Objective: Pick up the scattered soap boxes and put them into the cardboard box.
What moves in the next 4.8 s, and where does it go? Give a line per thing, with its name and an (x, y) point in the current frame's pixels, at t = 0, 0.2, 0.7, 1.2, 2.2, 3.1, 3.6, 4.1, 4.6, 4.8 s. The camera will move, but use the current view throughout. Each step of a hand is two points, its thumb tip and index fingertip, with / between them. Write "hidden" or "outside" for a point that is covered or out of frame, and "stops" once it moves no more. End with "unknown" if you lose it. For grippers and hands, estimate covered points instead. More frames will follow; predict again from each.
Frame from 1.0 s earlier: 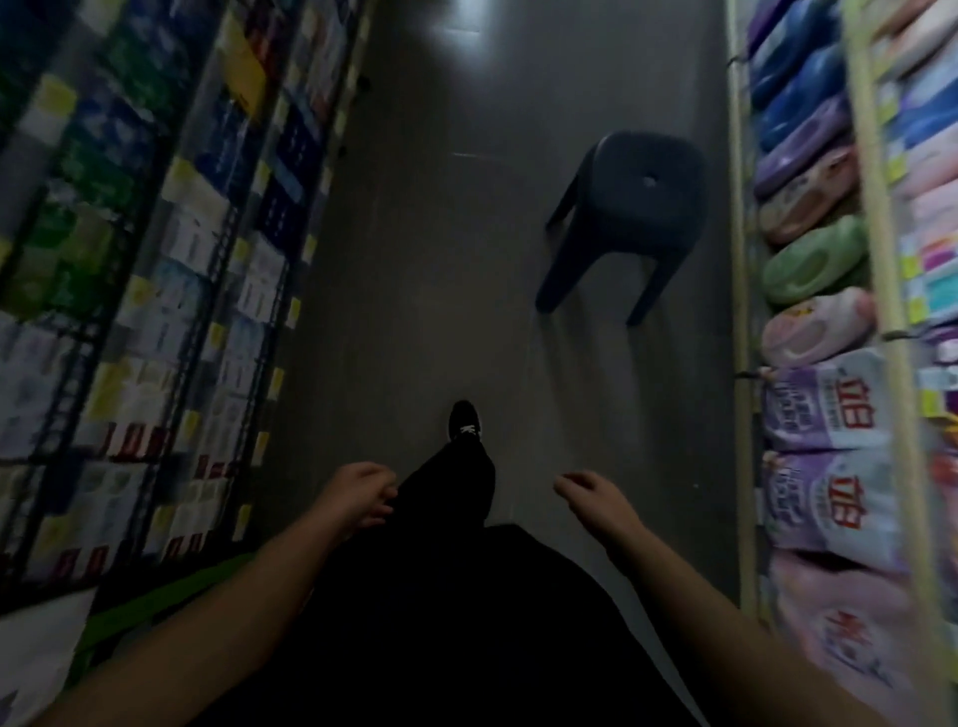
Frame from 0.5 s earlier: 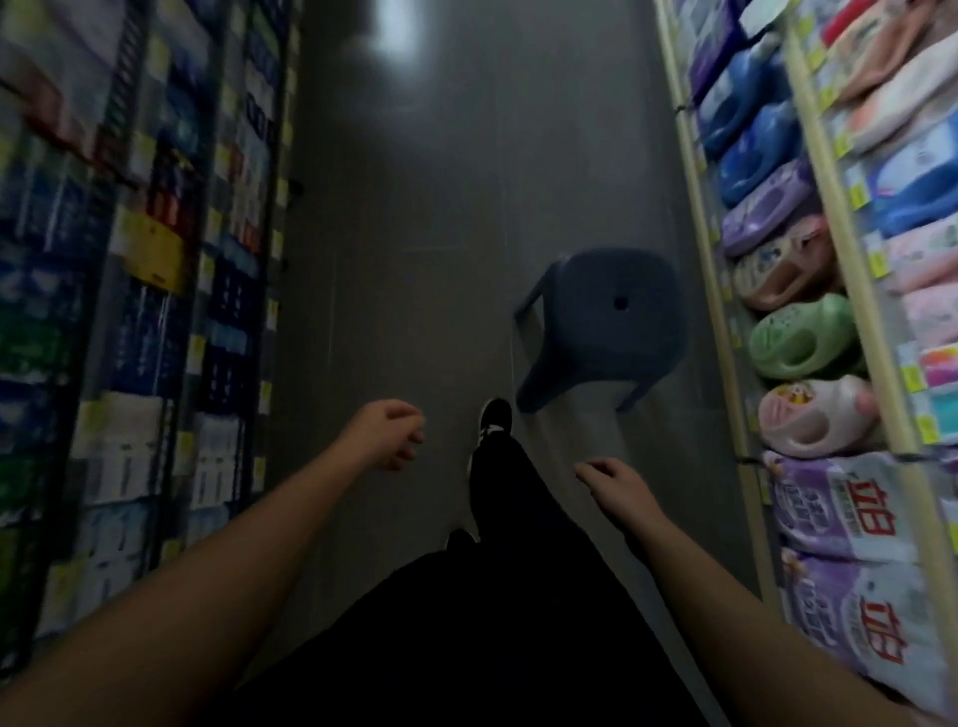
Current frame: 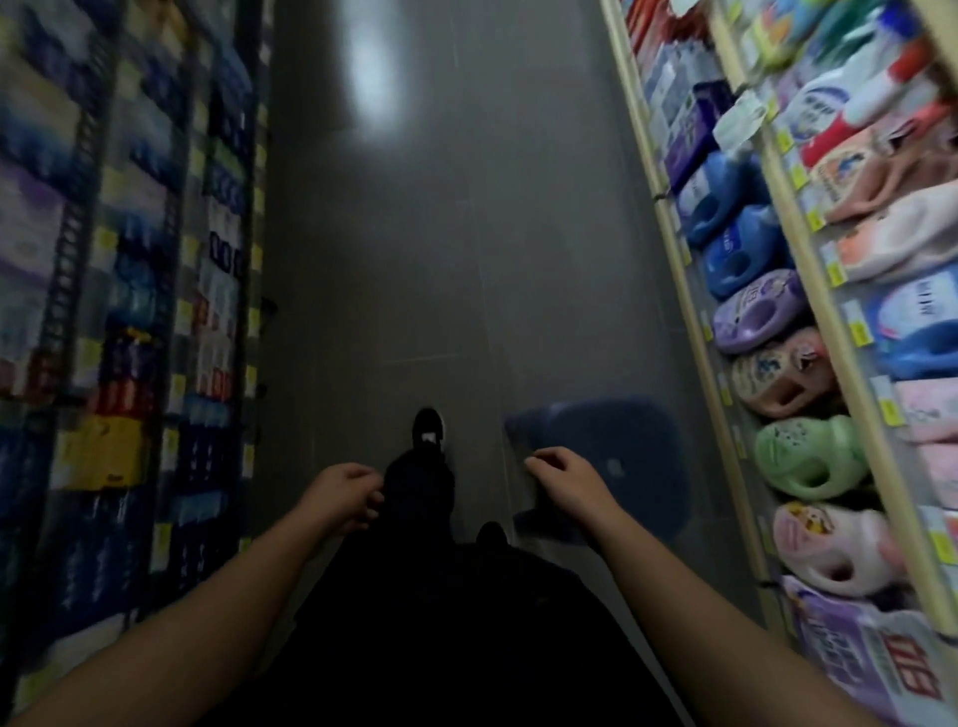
yellow and pink soap box: hidden hidden outside outside outside (608, 339) (463, 574) outside outside outside
yellow and pink soap box: hidden hidden outside outside outside (485, 340) (317, 568) outside outside outside
left hand: (380, 479)/(383, 483) (428, 343)/(434, 347) (686, 72)/(691, 80) outside outside (610, 326)/(610, 338) (467, 572)/(463, 573) outside outside outside
right hand: (525, 458)/(527, 454) (540, 376)/(541, 381) (763, 153)/(750, 176) outside outside (495, 336)/(483, 340) (322, 571)/(313, 569) outside outside outside

